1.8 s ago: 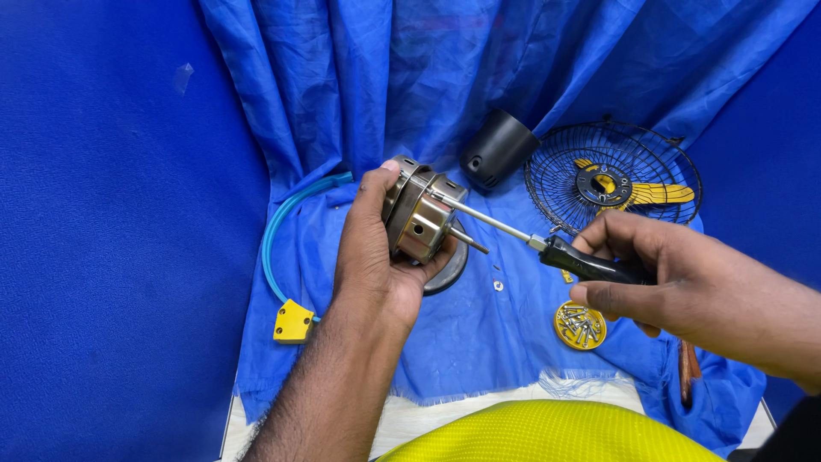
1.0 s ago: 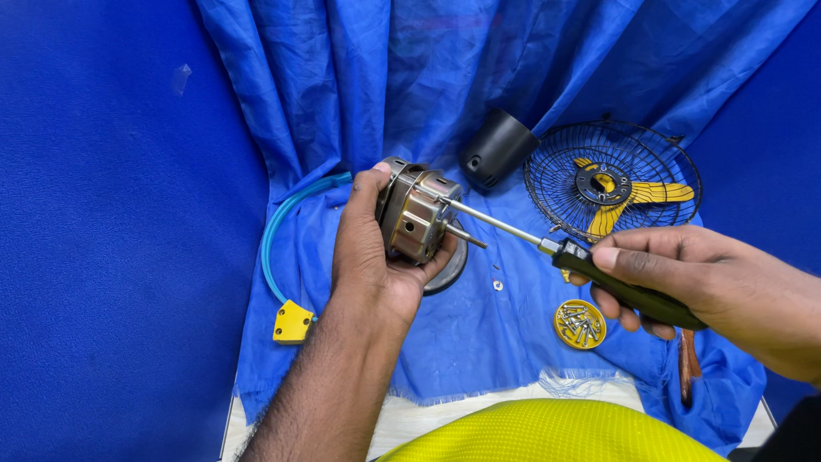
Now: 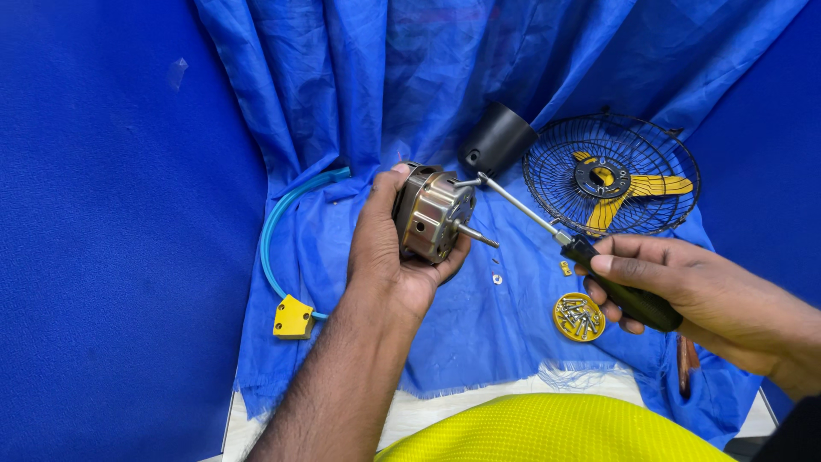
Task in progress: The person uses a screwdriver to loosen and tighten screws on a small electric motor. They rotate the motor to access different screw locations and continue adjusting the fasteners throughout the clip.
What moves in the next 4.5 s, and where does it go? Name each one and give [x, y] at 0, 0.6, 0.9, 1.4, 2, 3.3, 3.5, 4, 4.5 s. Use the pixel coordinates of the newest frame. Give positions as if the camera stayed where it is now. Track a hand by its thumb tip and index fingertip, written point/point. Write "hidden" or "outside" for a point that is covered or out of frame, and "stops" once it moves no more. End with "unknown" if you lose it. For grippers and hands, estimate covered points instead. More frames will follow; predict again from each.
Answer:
metal electric motor: [431, 216] [457, 279] [464, 285] [485, 290] [487, 284] [517, 285] [509, 277] [528, 281] [540, 253]
black-handled screwdriver: [580, 252] [607, 343] [648, 365] [673, 373] [702, 345] [602, 286] [632, 288] [585, 270] [602, 262]
small metal screw: [468, 182] [532, 294] [578, 309] [596, 315] hidden hidden hidden hidden hidden
left hand: [404, 172]/[413, 180] [444, 239]/[450, 256] [452, 246]/[456, 261] [473, 250]/[479, 261] [474, 241]/[478, 258] [506, 239]/[507, 269] [476, 241]/[489, 263] [487, 263]/[499, 277] [483, 233]/[491, 252]
right hand: [595, 257]/[596, 287] [611, 348]/[622, 376] [652, 368]/[663, 402] [682, 386]/[690, 405] [695, 359]/[700, 359] [576, 284]/[561, 284] [606, 284]/[593, 290] [567, 256]/[541, 244] [587, 227]/[542, 225]

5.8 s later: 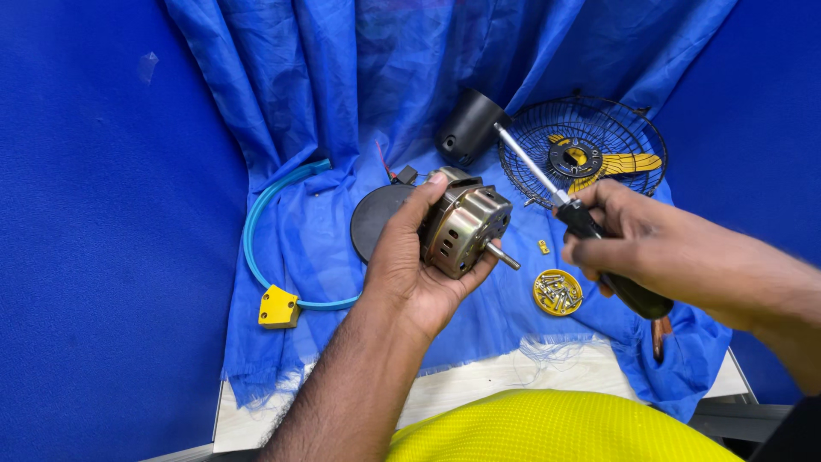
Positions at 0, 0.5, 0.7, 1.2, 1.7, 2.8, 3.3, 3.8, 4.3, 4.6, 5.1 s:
metal electric motor: [462, 226] [437, 206] [436, 204] [435, 203] [434, 198] [412, 221] stops
black-handled screwdriver: [576, 217] [576, 250] [570, 253] [561, 258] [559, 258] [547, 247] [543, 255] [548, 247] [554, 242] stops
small metal screw: hidden [440, 186] [440, 181] [441, 183] [438, 180] [417, 201] [415, 200] [418, 194] stops
left hand: [438, 178]/[452, 187] [408, 153]/[416, 165] [408, 151]/[418, 160] [407, 154]/[417, 163] [402, 153]/[415, 155] [380, 177]/[389, 184] [378, 184]/[387, 185] [376, 172]/[389, 180] [388, 176]/[394, 182] stops
right hand: [568, 254]/[568, 226] [598, 252]/[570, 235] [600, 257]/[561, 248] [580, 269]/[559, 246] [572, 285]/[562, 236] [610, 231]/[564, 263] [583, 270]/[559, 240] [592, 267]/[586, 270] [595, 259]/[584, 264] [595, 280]/[596, 256] [589, 282]/[591, 255]

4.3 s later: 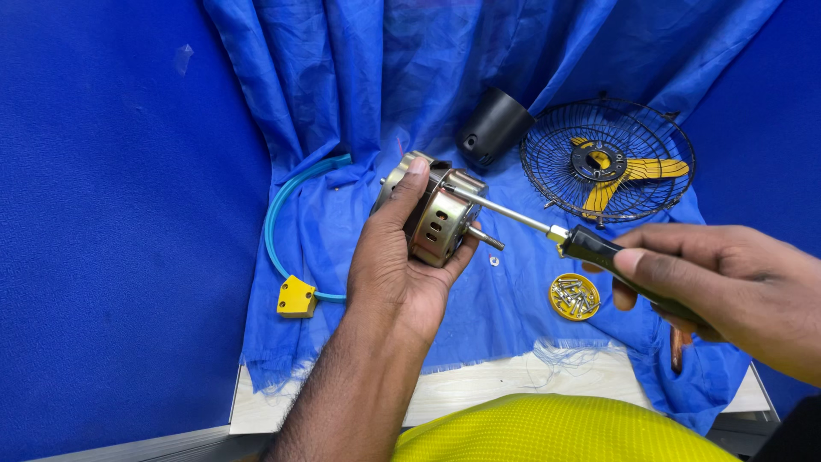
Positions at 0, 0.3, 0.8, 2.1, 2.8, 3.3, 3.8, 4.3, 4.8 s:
metal electric motor: [440, 212] [436, 213] [437, 209] [437, 204] [430, 201] stops
black-handled screwdriver: [581, 243] [581, 241] [579, 240] [579, 242] [567, 240] [571, 236] [565, 230] [581, 225] [572, 230]
small metal screw: [448, 189] [447, 189] [447, 184] [447, 180] [439, 175] [443, 175] [435, 169] [446, 175] [442, 174]
left hand: [416, 166]/[420, 173] [416, 169]/[420, 175] [417, 163]/[419, 170] [418, 160]/[419, 166] [409, 156]/[411, 164] [410, 157]/[413, 164] [404, 154]/[408, 160] [414, 161]/[414, 165] [404, 158]/[409, 158]
right hand: [625, 263]/[612, 267] [623, 285]/[625, 260] [617, 287]/[620, 259] [620, 266]/[615, 268] [607, 257]/[600, 257] [602, 234]/[588, 259] [592, 257]/[587, 233] [617, 248]/[605, 235] [605, 270]/[597, 240]

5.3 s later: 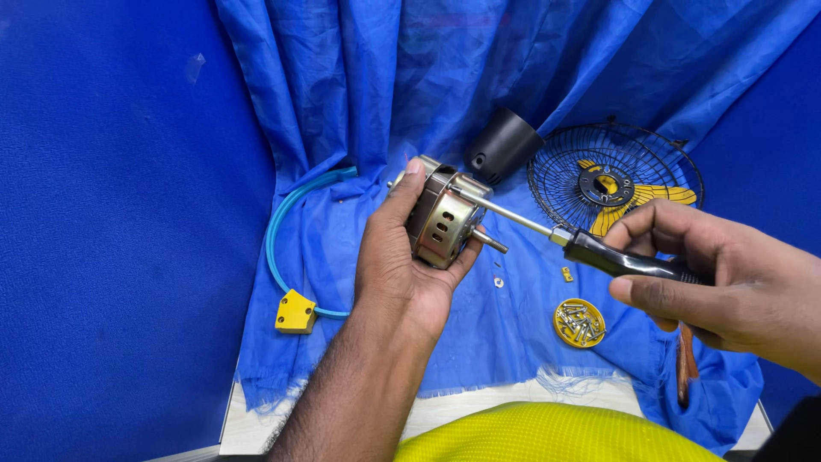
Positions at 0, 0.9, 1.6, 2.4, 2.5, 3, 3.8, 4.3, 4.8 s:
metal electric motor: [444, 214] [452, 213] [452, 215] [444, 217] [444, 217] [432, 221] stops
black-handled screwdriver: [582, 246] [591, 242] [592, 242] [583, 242] [577, 242] [562, 243] [568, 241] stops
small metal screw: [454, 190] [462, 187] [462, 188] [453, 190] [451, 191] [437, 195] stops
right hand: [611, 278]/[611, 258] [629, 266]/[626, 268] [613, 250]/[623, 266] [615, 277]/[615, 260] [614, 274]/[612, 258] [588, 269]/[590, 257] [606, 265]/[596, 262] [594, 263]/[597, 257] [599, 276]/[595, 252]

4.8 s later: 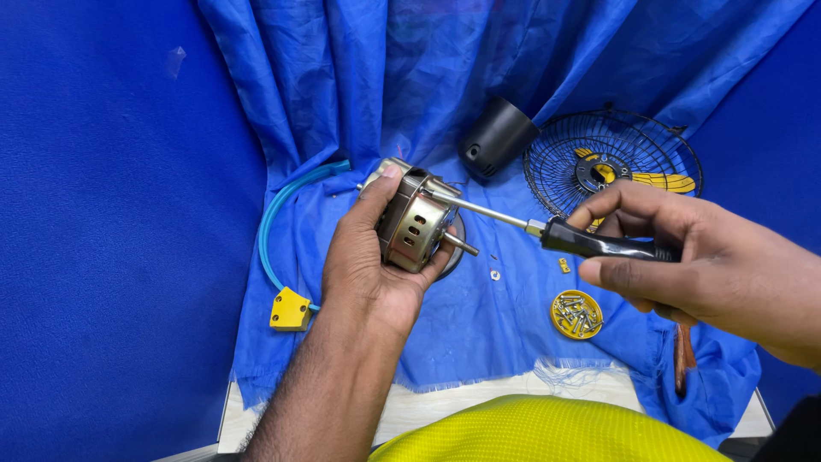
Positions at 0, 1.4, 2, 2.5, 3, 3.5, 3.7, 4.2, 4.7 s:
right hand: [589, 269]/[585, 245] [579, 261]/[582, 261] [580, 267]/[580, 255] [583, 265]/[581, 256] [582, 256]/[585, 262] [593, 250]/[594, 262] [588, 250]/[598, 275] [581, 247]/[586, 261] [588, 263]/[590, 266]

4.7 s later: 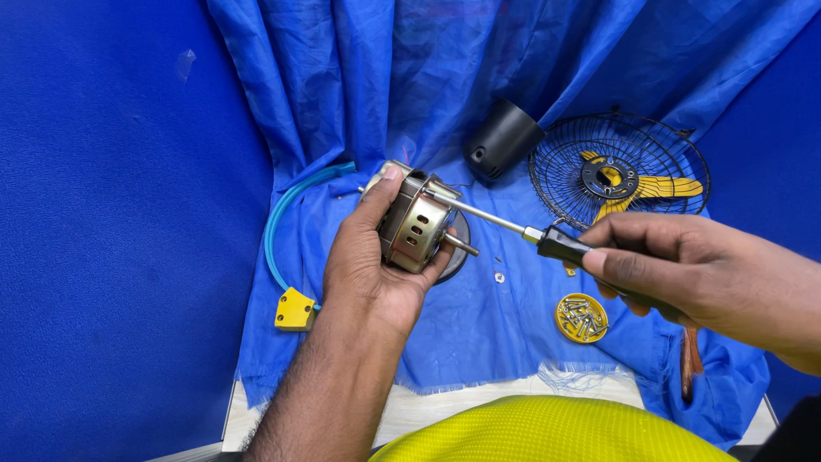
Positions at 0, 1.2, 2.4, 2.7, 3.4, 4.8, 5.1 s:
right hand: [594, 265]/[595, 268] [587, 272]/[597, 261] [588, 247]/[599, 284] [586, 260]/[598, 262] [592, 241]/[595, 278] [589, 273]/[597, 257] [588, 264]/[601, 279]

